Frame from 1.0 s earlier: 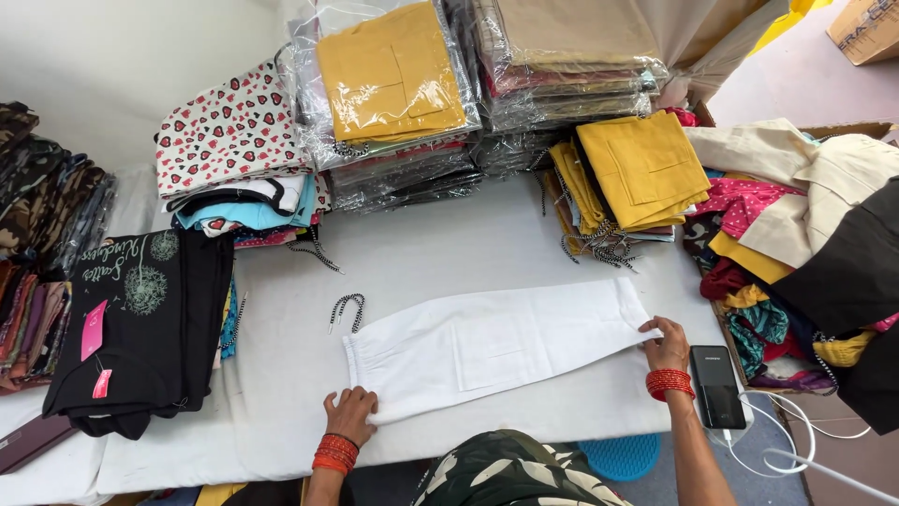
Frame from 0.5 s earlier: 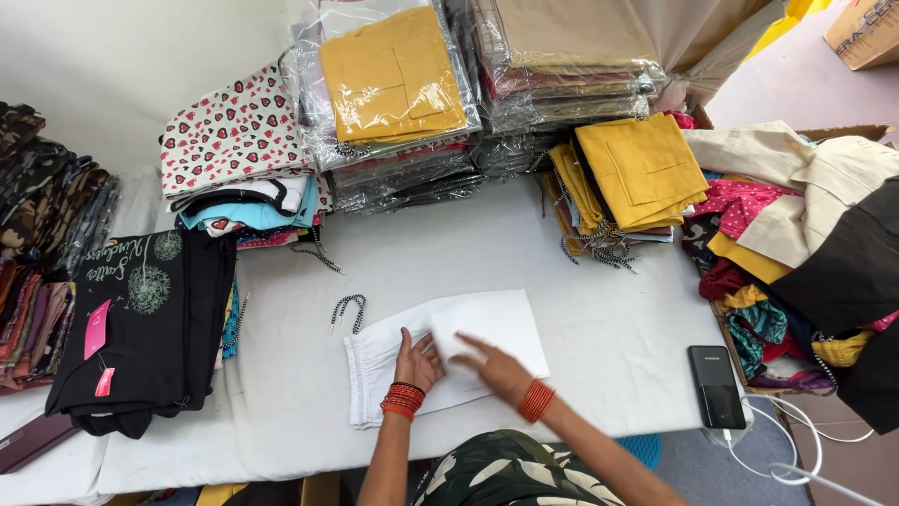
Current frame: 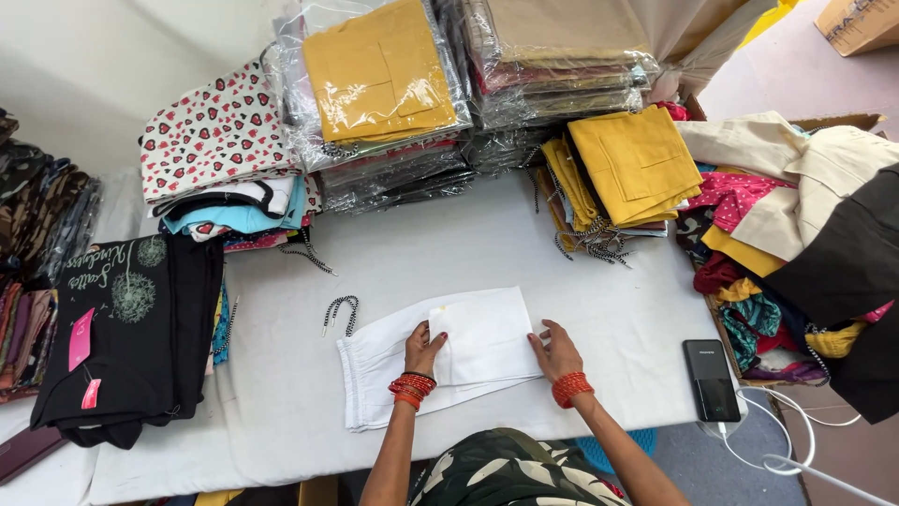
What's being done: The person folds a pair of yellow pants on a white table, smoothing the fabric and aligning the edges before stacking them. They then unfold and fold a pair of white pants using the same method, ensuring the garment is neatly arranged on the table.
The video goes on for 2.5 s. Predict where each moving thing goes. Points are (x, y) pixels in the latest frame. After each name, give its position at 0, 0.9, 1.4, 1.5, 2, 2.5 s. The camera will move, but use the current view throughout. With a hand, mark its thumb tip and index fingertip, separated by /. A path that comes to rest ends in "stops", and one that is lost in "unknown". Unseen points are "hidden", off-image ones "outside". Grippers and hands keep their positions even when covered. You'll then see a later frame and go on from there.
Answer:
white pants with striped drawstring: (445, 354) (491, 354) (489, 356) (489, 354) (492, 352) (459, 356)
left hand: (445, 337)/(439, 321) (481, 348)/(467, 320) (466, 353)/(444, 327) (462, 348)/(440, 327) (486, 357)/(485, 341) (470, 354)/(490, 352)
right hand: (530, 336)/(546, 322) (576, 338)/(593, 317) (515, 354)/(521, 321) (550, 342)/(565, 312) (576, 346)/(583, 350) (478, 349)/(484, 345)

